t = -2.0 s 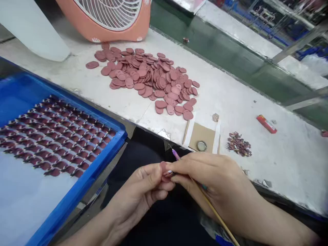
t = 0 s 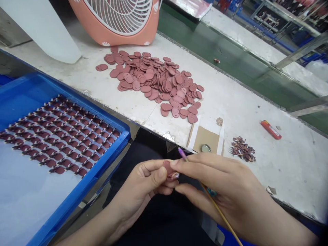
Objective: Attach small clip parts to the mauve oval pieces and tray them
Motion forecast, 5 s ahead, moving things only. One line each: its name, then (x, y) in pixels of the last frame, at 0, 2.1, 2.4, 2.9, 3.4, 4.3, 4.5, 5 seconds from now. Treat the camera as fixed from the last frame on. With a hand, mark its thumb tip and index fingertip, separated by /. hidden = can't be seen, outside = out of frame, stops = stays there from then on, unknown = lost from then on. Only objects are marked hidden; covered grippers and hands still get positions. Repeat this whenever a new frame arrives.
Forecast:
wooden stick with purple needle tip: (213, 202) hidden hidden hidden (198, 166) (199, 171) (208, 180) (230, 161)
mauve oval piece: (168, 169) (65, 180) (64, 179) (64, 177) (63, 181) hidden hidden hidden
small brown and white clip part: (174, 176) (54, 184) (53, 184) hidden hidden hidden hidden hidden
left hand: (171, 165)/(177, 169) (62, 180)/(59, 179) (62, 179)/(58, 178) (68, 172)/(65, 169) (62, 178)/(58, 178) (72, 155)/(71, 149) (139, 123)/(141, 113) unknown

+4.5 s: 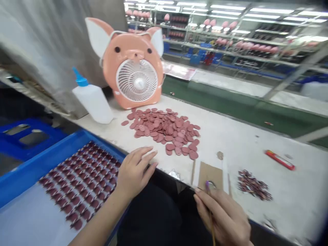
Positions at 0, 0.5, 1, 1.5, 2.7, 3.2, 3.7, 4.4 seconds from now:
wooden stick with purple needle tip: (211, 219) (233, 199) (238, 227) (250, 232) (301, 234) outside (289, 228) (293, 206)
mauve oval piece: hidden hidden (170, 146) (203, 198) (202, 204) (205, 209) (200, 205) (200, 204)
right hand: (200, 197)/(197, 194) (228, 202)/(222, 196) (224, 200)/(222, 193) (211, 195)/(205, 192) (265, 225)/(241, 216) (247, 238)/(224, 224) unknown

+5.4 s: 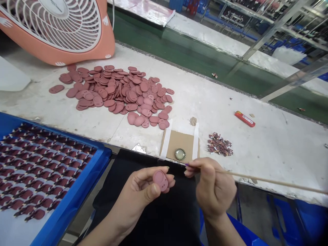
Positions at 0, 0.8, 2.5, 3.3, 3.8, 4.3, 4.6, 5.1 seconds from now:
wooden stick with purple needle tip: (256, 179) (255, 202) (195, 75) (203, 109) (224, 196) (214, 233) (211, 233) (207, 235)
mauve oval piece: (160, 181) (163, 181) hidden hidden (142, 184) (152, 204) (152, 203) (152, 199)
small brown and white clip part: hidden hidden (133, 24) (151, 21) (165, 172) (162, 204) (160, 206) (155, 204)
right hand: (205, 165)/(189, 166) (208, 191)/(188, 187) (182, 60)/(185, 60) (149, 32)/(152, 33) (170, 179)/(161, 172) (167, 208)/(159, 201) (166, 208)/(156, 203) (164, 206)/(155, 206)

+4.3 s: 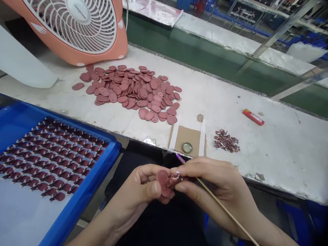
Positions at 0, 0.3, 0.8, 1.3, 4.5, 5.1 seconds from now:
wooden stick with purple needle tip: (219, 202) (217, 203) (213, 206) (213, 208) hidden (181, 186)
mauve oval piece: (164, 182) (164, 182) (163, 180) (163, 180) (141, 195) (140, 171)
small brown and white clip part: (174, 179) (172, 181) (167, 180) (167, 180) (144, 211) (137, 165)
left hand: (163, 185)/(170, 179) (163, 185)/(171, 181) (163, 176)/(169, 184) (164, 175)/(169, 183) (154, 218)/(143, 182) (134, 164)/(148, 166)
right hand: (178, 185)/(172, 177) (177, 185)/(169, 179) (174, 184)/(167, 183) (175, 185)/(167, 184) unknown

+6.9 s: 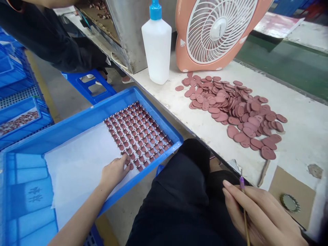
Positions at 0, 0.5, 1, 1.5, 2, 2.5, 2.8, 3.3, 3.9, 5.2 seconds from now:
wooden stick with purple needle tip: (245, 217) (275, 231) outside hidden outside outside outside outside hidden hidden
mauve oval piece: (239, 137) (239, 137) (239, 137) (239, 137) (248, 164) (259, 201) (247, 200) (237, 190) (268, 215) (259, 207)
left hand: (131, 165)/(127, 161) (128, 165)/(136, 164) unknown
right hand: (226, 187)/(227, 186) (252, 195)/(247, 196) outside unknown

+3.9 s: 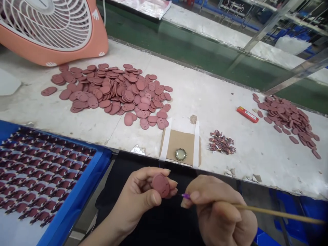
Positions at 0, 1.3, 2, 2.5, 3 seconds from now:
wooden stick with purple needle tip: (254, 209) (258, 166) (250, 190) (242, 214) (252, 190)
right hand: (227, 210)/(195, 199) (199, 158)/(188, 161) unknown

